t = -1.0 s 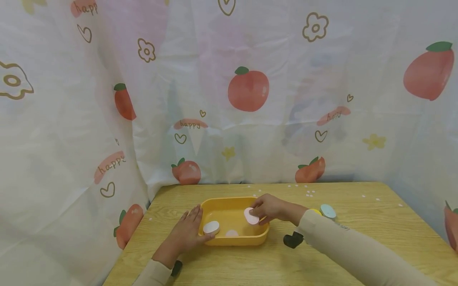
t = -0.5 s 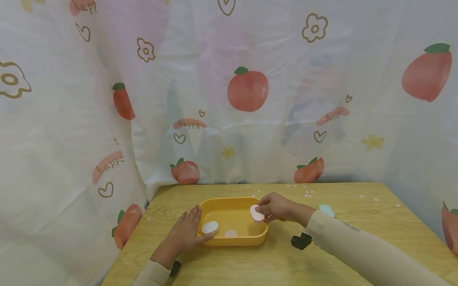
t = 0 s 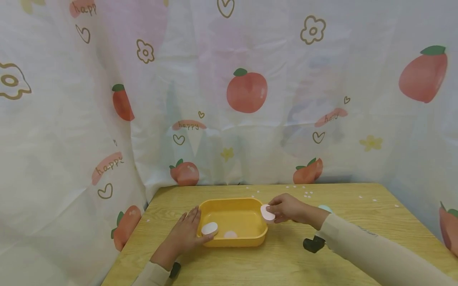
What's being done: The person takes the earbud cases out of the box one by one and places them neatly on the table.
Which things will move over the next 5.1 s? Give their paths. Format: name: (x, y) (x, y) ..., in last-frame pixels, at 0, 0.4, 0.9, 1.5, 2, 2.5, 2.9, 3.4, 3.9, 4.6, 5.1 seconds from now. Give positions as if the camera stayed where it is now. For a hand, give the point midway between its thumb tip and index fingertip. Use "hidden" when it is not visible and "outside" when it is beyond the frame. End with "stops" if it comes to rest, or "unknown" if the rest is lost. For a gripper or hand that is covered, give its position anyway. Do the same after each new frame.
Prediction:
pale pink oval earbud case: (267, 212) (274, 215) (282, 224) (285, 230) stops
right hand: (273, 208) (280, 212) (289, 220) (292, 226) (292, 227) (294, 228) (294, 229) (294, 230) (294, 231) (294, 229) (292, 219)

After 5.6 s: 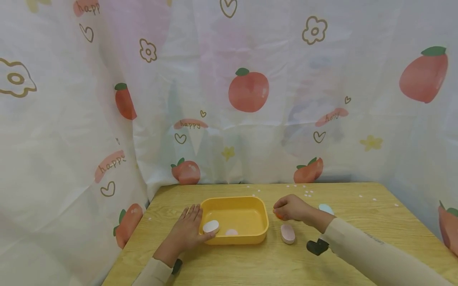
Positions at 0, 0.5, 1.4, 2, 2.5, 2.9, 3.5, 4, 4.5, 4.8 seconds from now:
rounded pink earbud case: (232, 233) (232, 233) (232, 233) (232, 233) (232, 233) (229, 231) (229, 231) (230, 230) (236, 226) (241, 219)
right hand: (281, 210) (266, 207) (253, 216) (246, 226) (243, 230) (239, 229) (236, 230) (238, 227) (242, 222) (248, 215)

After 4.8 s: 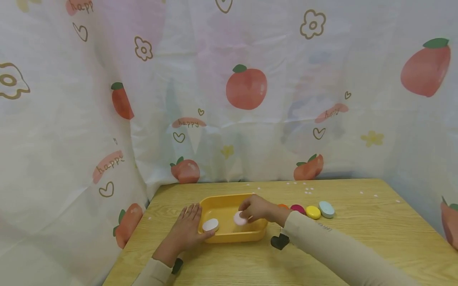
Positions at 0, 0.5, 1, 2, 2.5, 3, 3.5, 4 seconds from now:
rounded pink earbud case: (240, 218) (253, 210) (265, 214) (281, 218) (289, 222) (295, 224) (299, 227) (302, 230)
right hand: (247, 214) (260, 206) (270, 209) (288, 214) (296, 217) (302, 219) (307, 222) (309, 224)

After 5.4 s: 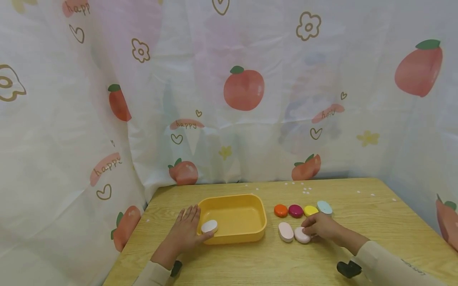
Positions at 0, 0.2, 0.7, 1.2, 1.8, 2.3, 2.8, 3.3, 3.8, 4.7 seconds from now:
right hand: (310, 229) (310, 229) (310, 229) (308, 223) (291, 210) (271, 207) (256, 208) (242, 215) (232, 220) (226, 223)

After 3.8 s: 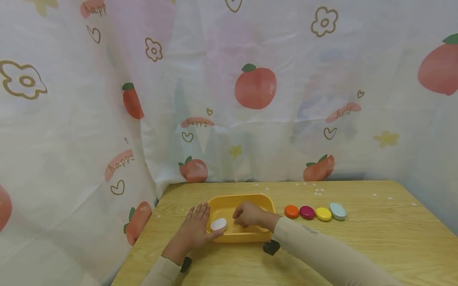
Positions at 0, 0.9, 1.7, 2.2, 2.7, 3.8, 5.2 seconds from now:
white oval earbud case: (218, 225) (218, 225) (216, 226) (216, 227) (216, 226) (229, 221) (270, 212)
right hand: (242, 220) (236, 223) (229, 226) (226, 226) (225, 227) (238, 216) (278, 207)

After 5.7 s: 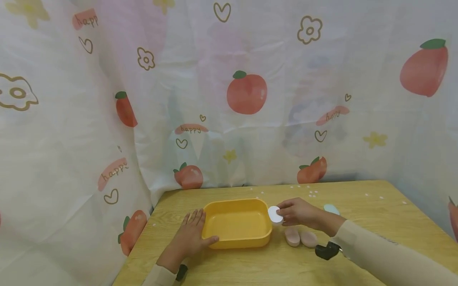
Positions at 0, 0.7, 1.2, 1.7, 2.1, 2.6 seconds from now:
white oval earbud case: (276, 214) (296, 217) (308, 220) (314, 225) (319, 229) (323, 233)
right hand: (283, 210) (304, 212) (316, 215) (323, 219) (328, 223) (330, 227)

